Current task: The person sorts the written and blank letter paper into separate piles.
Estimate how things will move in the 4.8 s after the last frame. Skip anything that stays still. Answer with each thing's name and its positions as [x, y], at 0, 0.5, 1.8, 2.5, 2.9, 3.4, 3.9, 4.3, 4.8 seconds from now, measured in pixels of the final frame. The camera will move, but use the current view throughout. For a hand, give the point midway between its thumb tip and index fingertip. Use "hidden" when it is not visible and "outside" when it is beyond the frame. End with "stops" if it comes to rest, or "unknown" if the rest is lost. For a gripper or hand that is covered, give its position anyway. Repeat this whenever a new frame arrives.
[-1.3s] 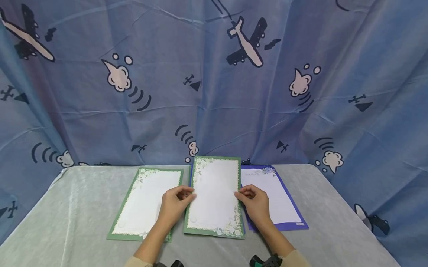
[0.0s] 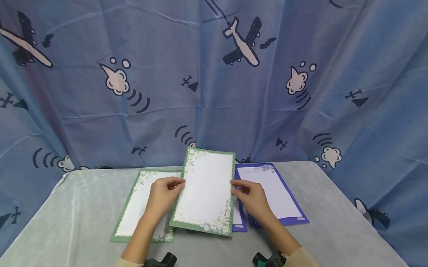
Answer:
green-bordered floral letter paper: [206, 190] [186, 186] [149, 200] stops
left hand: [192, 183] [173, 179] [138, 194] [137, 199] [136, 199] [133, 192] [153, 181] [184, 186] [199, 192]
right hand: [238, 186] [220, 179] [182, 191] [180, 194] [180, 196] [181, 194] [219, 189] [244, 186] [246, 190]

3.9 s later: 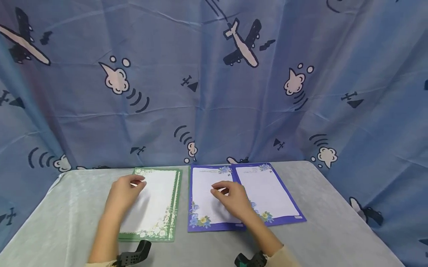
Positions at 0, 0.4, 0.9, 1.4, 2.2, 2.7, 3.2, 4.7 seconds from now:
left hand: [153, 181] [183, 185] [198, 192] [200, 195] [200, 195] [200, 195] stops
right hand: [219, 188] [243, 185] [245, 189] [244, 191] [244, 192] [243, 192] [243, 192] [246, 185]

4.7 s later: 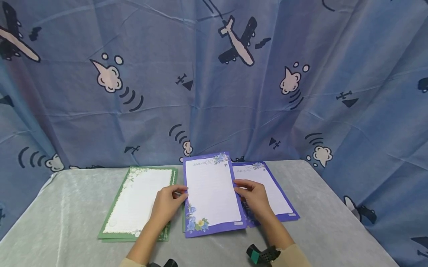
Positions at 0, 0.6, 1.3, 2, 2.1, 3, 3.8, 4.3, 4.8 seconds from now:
purple-bordered floral letter paper: [212, 194] [218, 188] [238, 178] [256, 176] [256, 176] [261, 184] [259, 190] stops
left hand: [195, 191] [201, 183] [220, 173] [241, 174] [241, 174] [247, 184] [245, 191] [247, 194] [247, 195]
right hand: [242, 184] [249, 178] [271, 170] [289, 168] [288, 167] [291, 171] [289, 180] [288, 182] [288, 185]

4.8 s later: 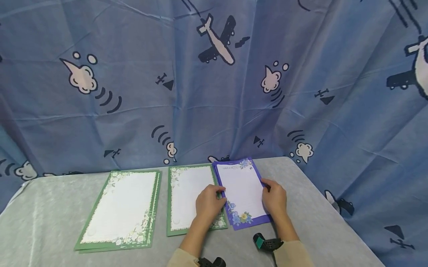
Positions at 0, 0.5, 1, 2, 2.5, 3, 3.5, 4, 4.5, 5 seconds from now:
left hand: [232, 194] [232, 194] [231, 190] [180, 193] [180, 193] [182, 196] stops
right hand: [272, 182] [269, 183] [267, 183] [265, 183] [265, 183] [252, 183] [227, 191] [224, 196] stops

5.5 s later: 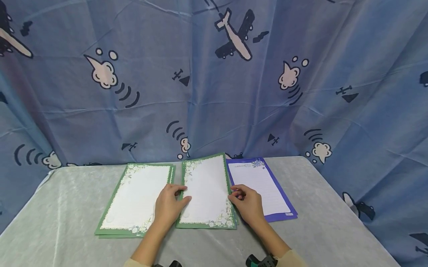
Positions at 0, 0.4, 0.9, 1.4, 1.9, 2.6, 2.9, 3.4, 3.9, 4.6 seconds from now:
green-bordered floral letter paper: [206, 191] [206, 191] [206, 191] [207, 190] [207, 190] [206, 187] [207, 187] [203, 186] [193, 182] [169, 172]
left hand: [196, 193] [196, 193] [196, 193] [196, 193] [196, 192] [195, 189] [194, 189] [190, 185] [179, 178] [152, 170]
right hand: [237, 193] [237, 194] [237, 194] [239, 192] [238, 190] [238, 188] [238, 187] [235, 186] [227, 183] [207, 173]

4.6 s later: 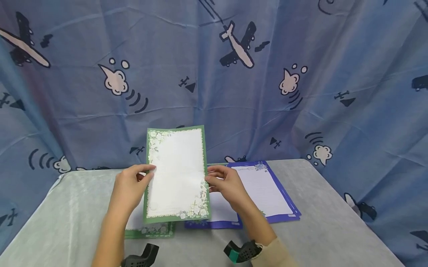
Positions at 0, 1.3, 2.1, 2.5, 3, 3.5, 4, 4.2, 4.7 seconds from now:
green-bordered floral letter paper: [177, 174] [158, 176] [155, 182] [154, 186] [153, 191] [151, 195] [150, 198] stops
left hand: [161, 171] [144, 172] [141, 177] [141, 180] [142, 185] [140, 187] [138, 190] [136, 190] [135, 191]
right hand: [213, 174] [195, 178] [190, 184] [189, 189] [189, 192] [184, 197] [182, 202] [181, 202] [180, 197]

